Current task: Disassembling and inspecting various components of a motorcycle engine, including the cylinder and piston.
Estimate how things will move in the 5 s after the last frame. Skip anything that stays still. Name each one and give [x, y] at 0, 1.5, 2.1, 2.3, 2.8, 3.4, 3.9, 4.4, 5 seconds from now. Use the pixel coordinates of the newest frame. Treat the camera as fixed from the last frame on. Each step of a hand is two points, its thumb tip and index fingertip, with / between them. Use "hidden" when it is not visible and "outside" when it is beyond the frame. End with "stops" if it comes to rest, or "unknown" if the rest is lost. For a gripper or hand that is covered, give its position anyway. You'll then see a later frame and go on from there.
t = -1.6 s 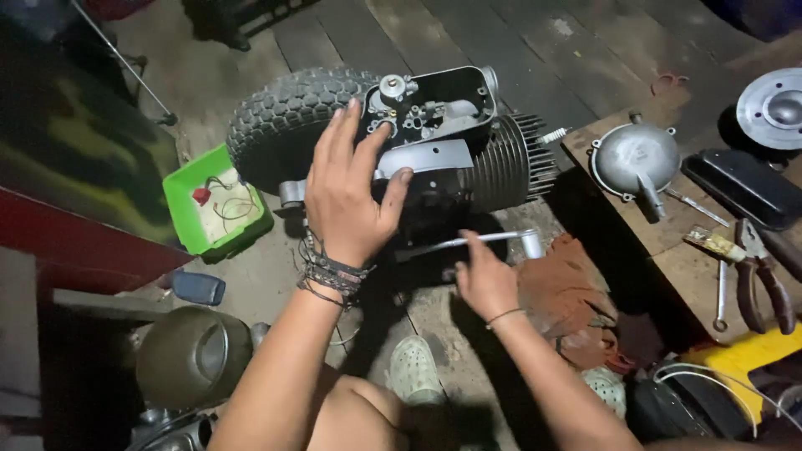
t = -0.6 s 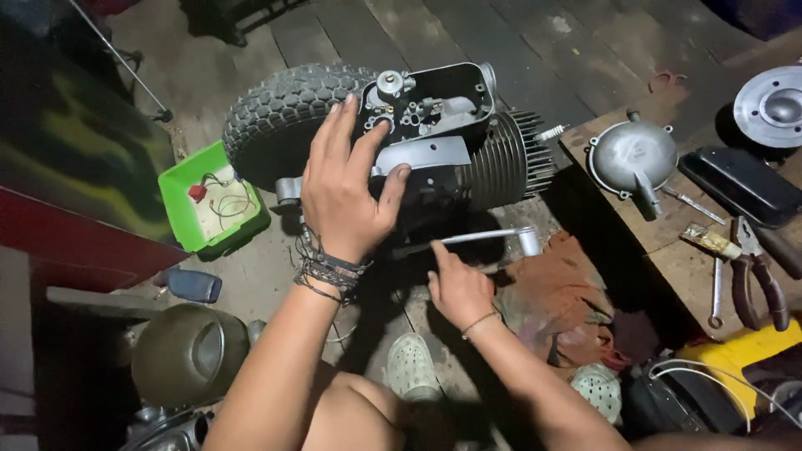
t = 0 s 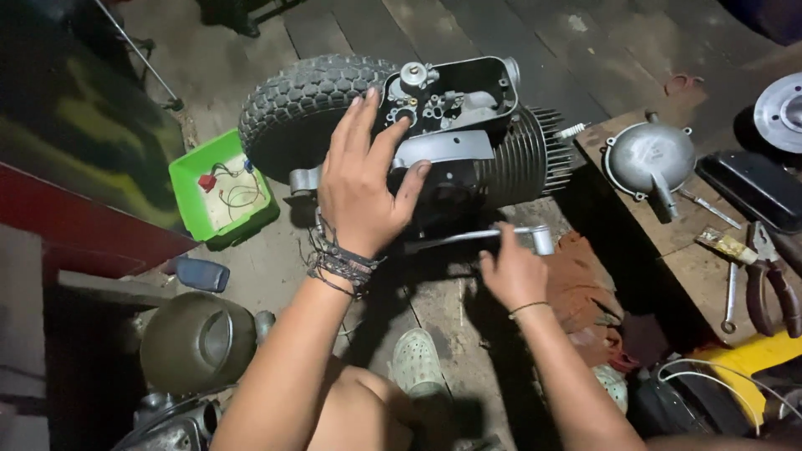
right hand: [485, 258]/[500, 231] [448, 276]/[450, 237] [503, 252]/[512, 222] [476, 252]/[503, 226] [477, 270]/[494, 232] [482, 270]/[498, 231] [469, 260]/[482, 222] [454, 275]/[464, 234] [454, 264]/[473, 225]

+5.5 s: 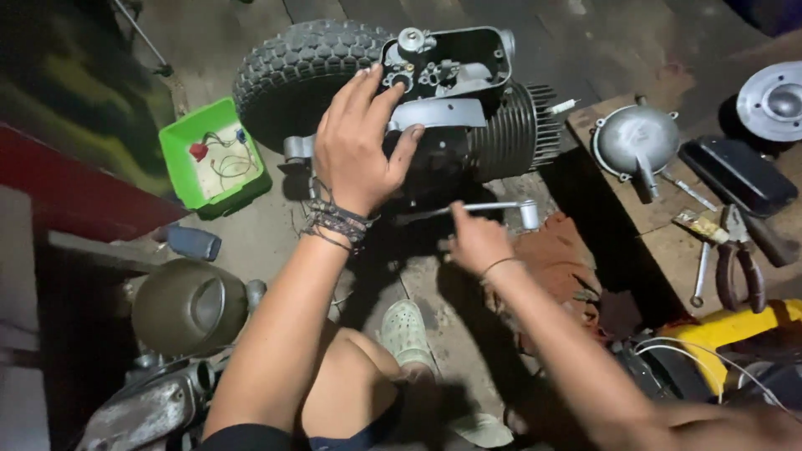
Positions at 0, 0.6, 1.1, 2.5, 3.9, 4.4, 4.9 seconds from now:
left hand: [420, 123]/[400, 85] [429, 111]/[407, 57] [426, 113]/[403, 63] [432, 115]/[407, 74] [435, 114]/[410, 75] [438, 113]/[412, 75] [443, 113]/[417, 72]
right hand: [456, 241]/[463, 209] [492, 246]/[498, 206] [481, 241]/[490, 201] [444, 263]/[443, 214] [494, 236]/[513, 200] [467, 250]/[482, 202] [452, 255]/[437, 216]

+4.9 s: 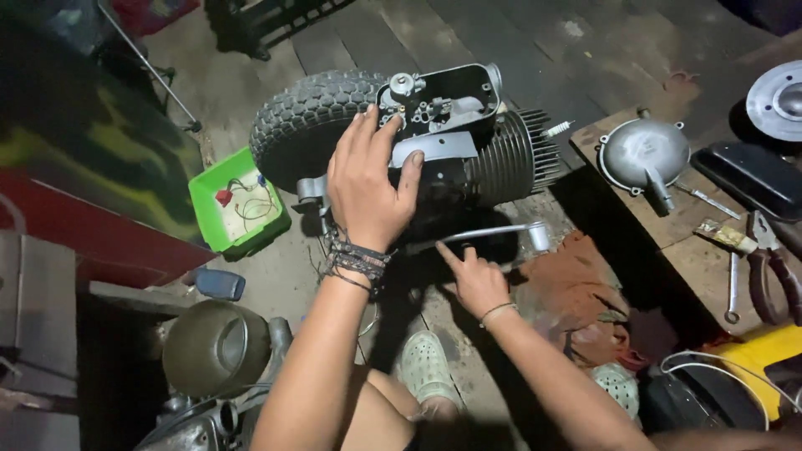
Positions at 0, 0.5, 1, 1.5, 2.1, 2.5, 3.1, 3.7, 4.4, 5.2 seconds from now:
orange-brown rag: [573, 296] [572, 292] [538, 306] [544, 307] [550, 287] [557, 277] [550, 281] [539, 285] [551, 281] [536, 285]
right hand: [460, 281]/[441, 243] [533, 275]/[537, 248] [535, 293]/[550, 265] [569, 263]/[578, 266] [466, 276]/[473, 265] [493, 256]/[524, 232] [470, 261]/[495, 239] [437, 272]/[448, 248] [476, 265]/[483, 242] [439, 270]/[452, 258]

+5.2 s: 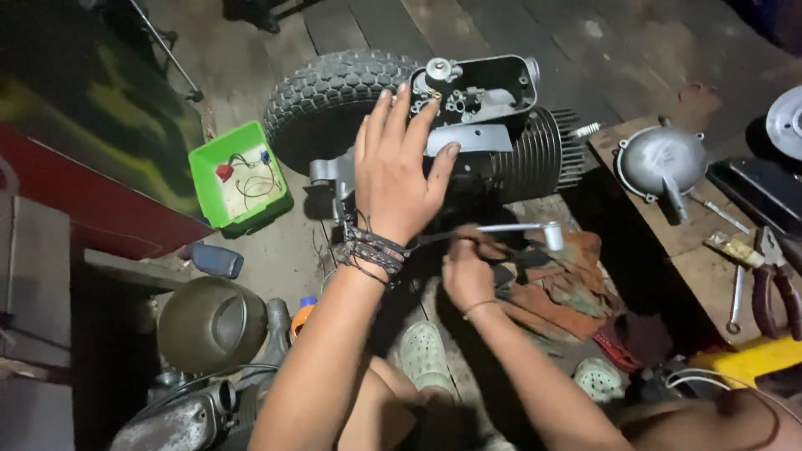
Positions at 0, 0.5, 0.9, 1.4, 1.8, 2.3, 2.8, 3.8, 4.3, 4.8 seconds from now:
orange-brown rag: [554, 283] [558, 286] [569, 284] [566, 286] [573, 286] [563, 286] [567, 283] [560, 281] stops
right hand: [448, 260]/[462, 249] [454, 258]/[471, 240] [487, 251]/[505, 230] [479, 257]/[495, 227] [498, 254]/[518, 232] [478, 256]/[496, 231] [498, 253]/[528, 231] [463, 257]/[474, 270] [468, 252]/[475, 238] [452, 252]/[460, 243]

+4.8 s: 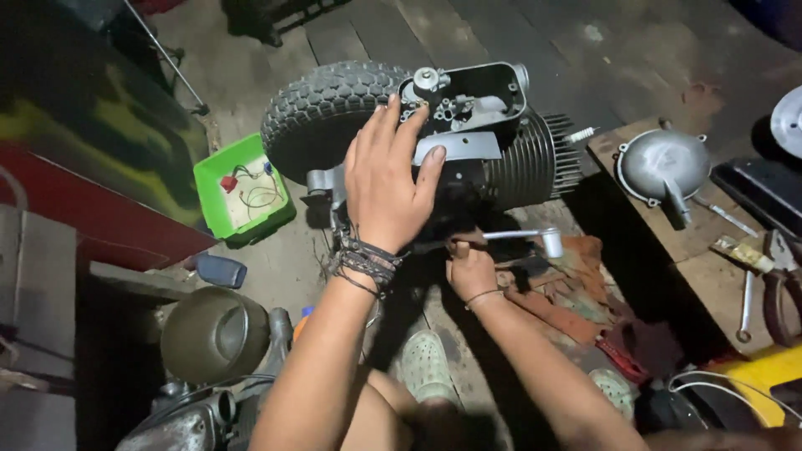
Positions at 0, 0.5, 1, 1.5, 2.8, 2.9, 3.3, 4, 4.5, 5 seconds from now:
right hand: [452, 258]/[459, 248] [476, 249]/[500, 227] [464, 269]/[476, 239] [463, 267]/[471, 237] [498, 260]/[501, 251] [506, 257]/[532, 232] [476, 265]/[479, 239] [500, 256]/[521, 228] [476, 265]/[490, 243] [515, 261]/[527, 229]

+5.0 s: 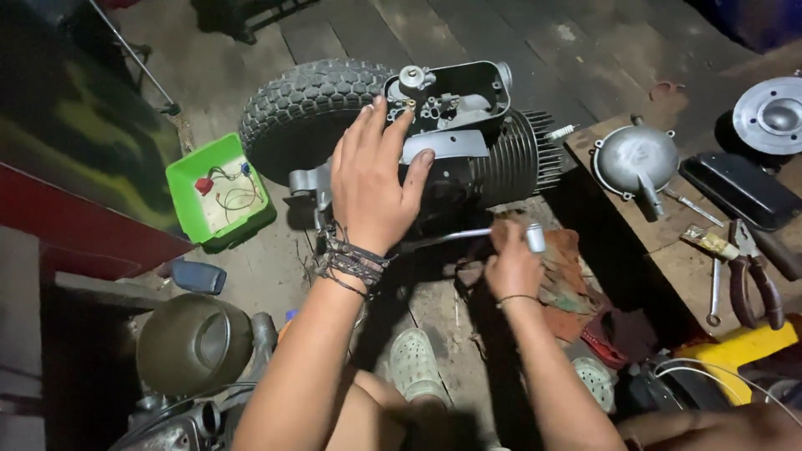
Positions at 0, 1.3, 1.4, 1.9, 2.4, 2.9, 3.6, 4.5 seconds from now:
orange-brown rag: [555, 283] [518, 291] [537, 280] [522, 285] [525, 286] [509, 289] [520, 281] [528, 284]
right hand: [497, 258]/[508, 227] [428, 261]/[439, 250] [466, 243]/[479, 232] [460, 233]/[464, 235] [454, 239]/[449, 234] [417, 254]/[452, 225] [454, 259]/[449, 240] [460, 252]/[476, 217]

